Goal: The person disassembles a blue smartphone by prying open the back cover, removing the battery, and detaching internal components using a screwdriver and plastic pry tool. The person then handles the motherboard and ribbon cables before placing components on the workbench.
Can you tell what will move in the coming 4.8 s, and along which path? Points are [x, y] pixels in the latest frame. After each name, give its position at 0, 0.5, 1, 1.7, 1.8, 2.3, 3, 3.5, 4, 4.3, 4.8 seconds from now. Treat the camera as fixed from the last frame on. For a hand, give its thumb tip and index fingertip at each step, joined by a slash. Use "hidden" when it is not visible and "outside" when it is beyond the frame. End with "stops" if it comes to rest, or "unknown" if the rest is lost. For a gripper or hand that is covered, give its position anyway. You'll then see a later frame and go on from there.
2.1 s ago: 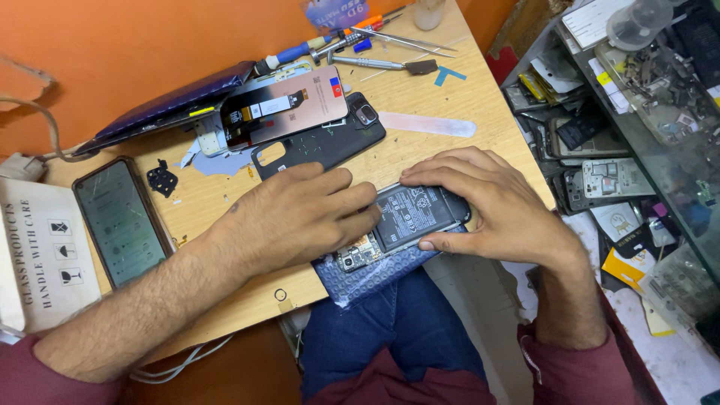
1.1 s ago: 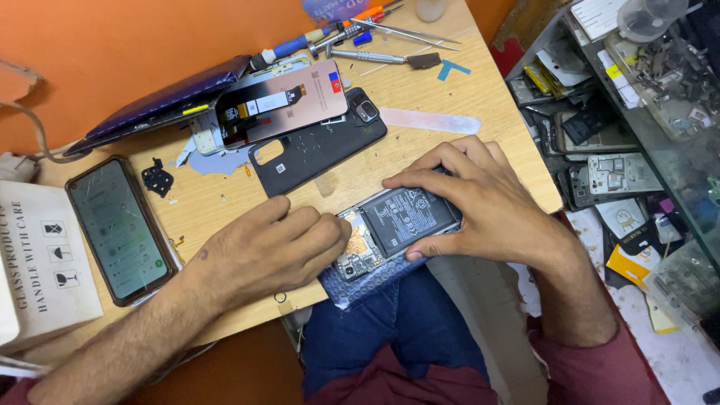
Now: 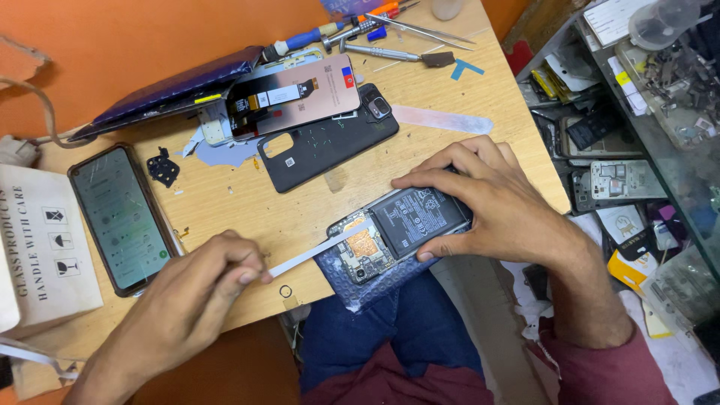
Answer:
opened smartphone chassis: [399, 231] [413, 233] [480, 187] [442, 210] [440, 208] [434, 203] [439, 205] stops
black phone battery: [415, 218] [426, 219] [495, 180] [461, 206] [455, 205] [486, 184] [475, 97] [486, 97] [545, 81] [482, 89] [450, 107]
white adhesive pull strip: [315, 252] [260, 321] hidden hidden hidden hidden hidden hidden hidden hidden hidden
dark blue rectangular pad: [382, 276] [396, 286] [453, 238] [431, 253] stops
flat shiny pry strip: [442, 120] [442, 120] [442, 120] [442, 120] [442, 120] [442, 120] [442, 120] [442, 120] [466, 124] [492, 144] [545, 189]
left hand: [253, 275]/[251, 270] [111, 370]/[113, 365] [103, 382]/[102, 379] [318, 244]/[312, 233] [318, 239]/[310, 223] [416, 259]/[403, 210] [404, 257]/[397, 217] [403, 258]/[390, 219] [551, 203]/[494, 126] [586, 242]/[558, 185] [611, 274]/[600, 261]
right hand: [428, 267]/[401, 189] [444, 262]/[406, 189] [494, 231]/[472, 155] [439, 222]/[441, 176] [428, 200]/[429, 175] [463, 161]/[464, 153] [472, 36]/[471, 26] [479, 51]/[478, 34] [554, 20]/outside [471, 50]/[471, 27] [474, 89]/[473, 72]

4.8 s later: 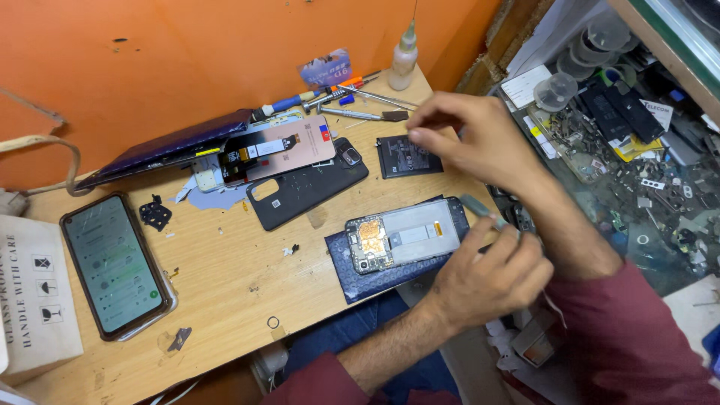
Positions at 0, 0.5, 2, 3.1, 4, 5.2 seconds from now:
opened smartphone chassis: [407, 235] [407, 235] [361, 255] [350, 262] [370, 255] [383, 255]
flat shiny pry strip: [486, 215] [510, 209] [442, 155] stops
white and orange ribbon cable: [414, 235] [414, 235] hidden hidden [380, 249] [444, 255]
left hand: [535, 272]/[527, 263] [504, 303]/[501, 267] [343, 287]/[315, 218] [344, 286]/[313, 216] [346, 284]/[321, 220] [358, 286]/[335, 226]
right hand: [424, 142]/[422, 130] [495, 197]/[495, 173] [356, 263]/[345, 252] [353, 254]/[330, 250] [391, 270]/[365, 257] [459, 250]/[459, 244]

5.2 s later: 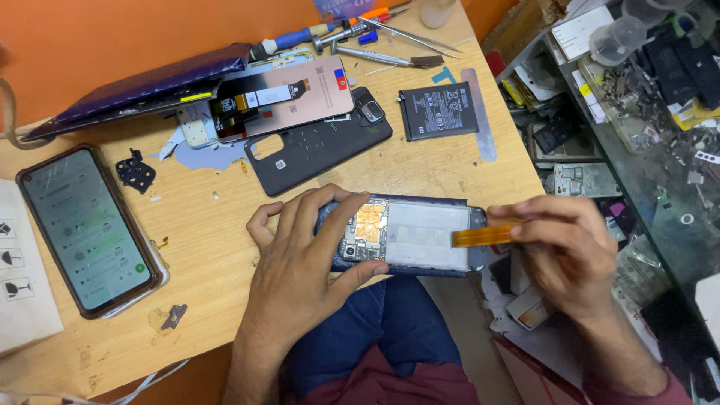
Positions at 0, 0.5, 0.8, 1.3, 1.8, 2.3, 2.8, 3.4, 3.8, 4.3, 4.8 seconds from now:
opened smartphone chassis: [412, 234] [406, 235] [383, 230] [375, 232] [367, 237] [372, 227] [379, 216] [381, 216] stops
dark blue rectangular pad: [409, 268] [389, 264] [374, 258] [371, 254] [372, 243] stops
silver precision screwdriver: [374, 57] [374, 57] [374, 57] [374, 57] [362, 57] [469, 37] [485, 169] [519, 161] [487, 131] [495, 135] [523, 197]
white and orange ribbon cable: [484, 236] [393, 215] stops
left hand: [387, 273]/[362, 199] [343, 289]/[299, 227] [325, 284]/[286, 248] [332, 281]/[290, 230] [345, 291]/[309, 222] [350, 278]/[316, 214] [354, 265]/[322, 201] [355, 264]/[324, 202] [358, 264]/[326, 200] [441, 260]/[439, 244] [434, 234]/[432, 220]
right hand: [507, 233]/[513, 228] [443, 280]/[464, 234] [429, 264]/[431, 230] [462, 223]/[454, 199] [372, 61]/[374, 37] [457, 70]/outside [467, 184]/[543, 123] [499, 165]/[586, 117] [484, 137]/[553, 74] [493, 133]/[565, 73] [504, 188]/[613, 161]

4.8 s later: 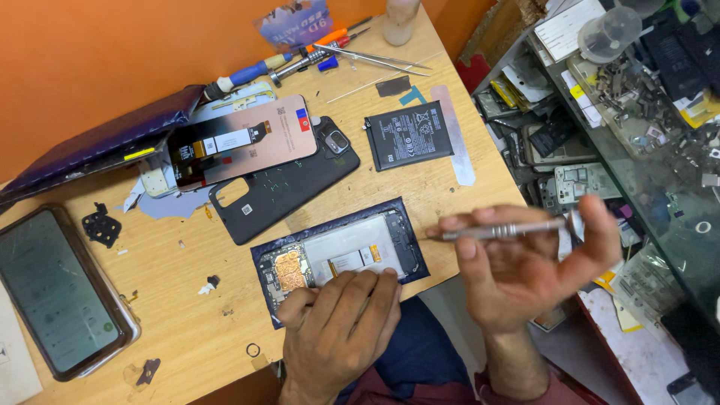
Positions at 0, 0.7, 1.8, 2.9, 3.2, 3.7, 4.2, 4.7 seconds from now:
opened smartphone chassis: [341, 264] [329, 266] [323, 265] [334, 264] [332, 264] [330, 262] [332, 262] [329, 273]
silver precision screwdriver: [501, 231] [418, 157] [368, 153] [473, 337] [473, 325] [465, 344] [445, 349] [432, 170]
left hand: [397, 285]/[390, 274] [387, 297]/[380, 280] [383, 297]/[373, 280] [391, 294]/[383, 273] [392, 295]/[382, 274] [388, 299]/[382, 273] [388, 297]/[380, 276] [388, 300]/[380, 286]
right hand: [468, 233]/[581, 209] [399, 192]/[447, 98] [360, 191]/[337, 102] [434, 310]/[505, 347] [432, 304]/[500, 335] [425, 310]/[475, 332] [415, 308]/[459, 352] [403, 207]/[460, 124]

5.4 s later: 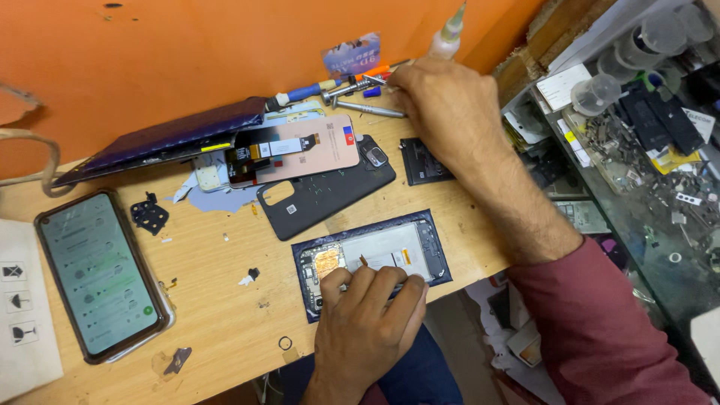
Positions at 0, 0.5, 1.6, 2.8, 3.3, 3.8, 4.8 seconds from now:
opened smartphone chassis: [371, 263] [377, 254] [385, 259] [380, 256] [388, 259] [384, 244] [373, 252]
metal tweezers: [382, 82] [542, 142] [525, 308] [499, 344] [548, 271] [506, 181] [467, 196]
left hand: [424, 295]/[417, 284] [425, 297]/[416, 278] [438, 285]/[398, 228] [428, 285]/[390, 232] [431, 297]/[408, 221] [425, 279]/[424, 214] [420, 278]/[412, 217]
right hand: [398, 100]/[397, 89] [512, 166]/[514, 152] [470, 291]/[511, 283] [450, 295]/[481, 301] [498, 265]/[533, 254] [472, 216]/[480, 182] [450, 224]/[443, 201]

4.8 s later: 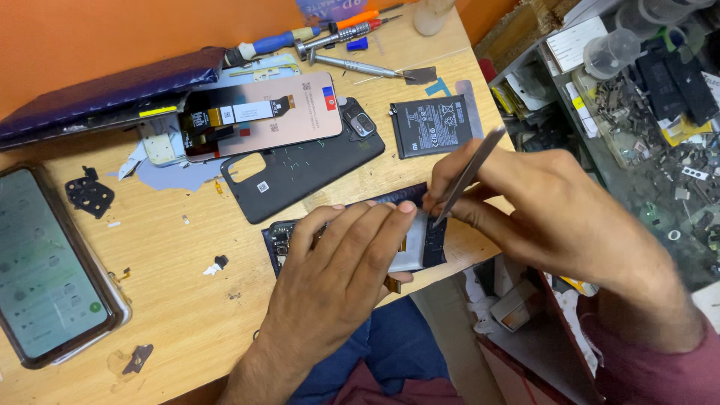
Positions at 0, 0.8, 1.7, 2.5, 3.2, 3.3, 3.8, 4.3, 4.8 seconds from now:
opened smartphone chassis: [357, 245] [357, 254] [366, 259] [368, 253] [372, 250] [369, 245] [362, 241] [364, 245] [392, 241]
metal tweezers: [469, 174] [427, 174] [419, 156] [423, 152] [459, 92] [560, 130] [505, 252] [571, 177] [567, 169]
black bottom speaker cover: [435, 241] [435, 241] [435, 241] [443, 245] [447, 244] [447, 244] [461, 228] [512, 174] [518, 172]
left hand: [412, 274]/[404, 205] [414, 291]/[395, 210] [423, 292]/[408, 225] [422, 290]/[432, 239] [424, 289]/[436, 235] [424, 288]/[433, 232] [417, 284]/[402, 216] [419, 280]/[411, 215] [438, 281]/[437, 218]
right hand: [450, 212]/[443, 184] [432, 211]/[421, 192] [434, 211]/[418, 200] [433, 204]/[422, 195] [454, 163]/[444, 150] [506, 173]/[509, 159] [451, 252]/[491, 261] [507, 198]/[534, 214] [510, 194]/[532, 204]

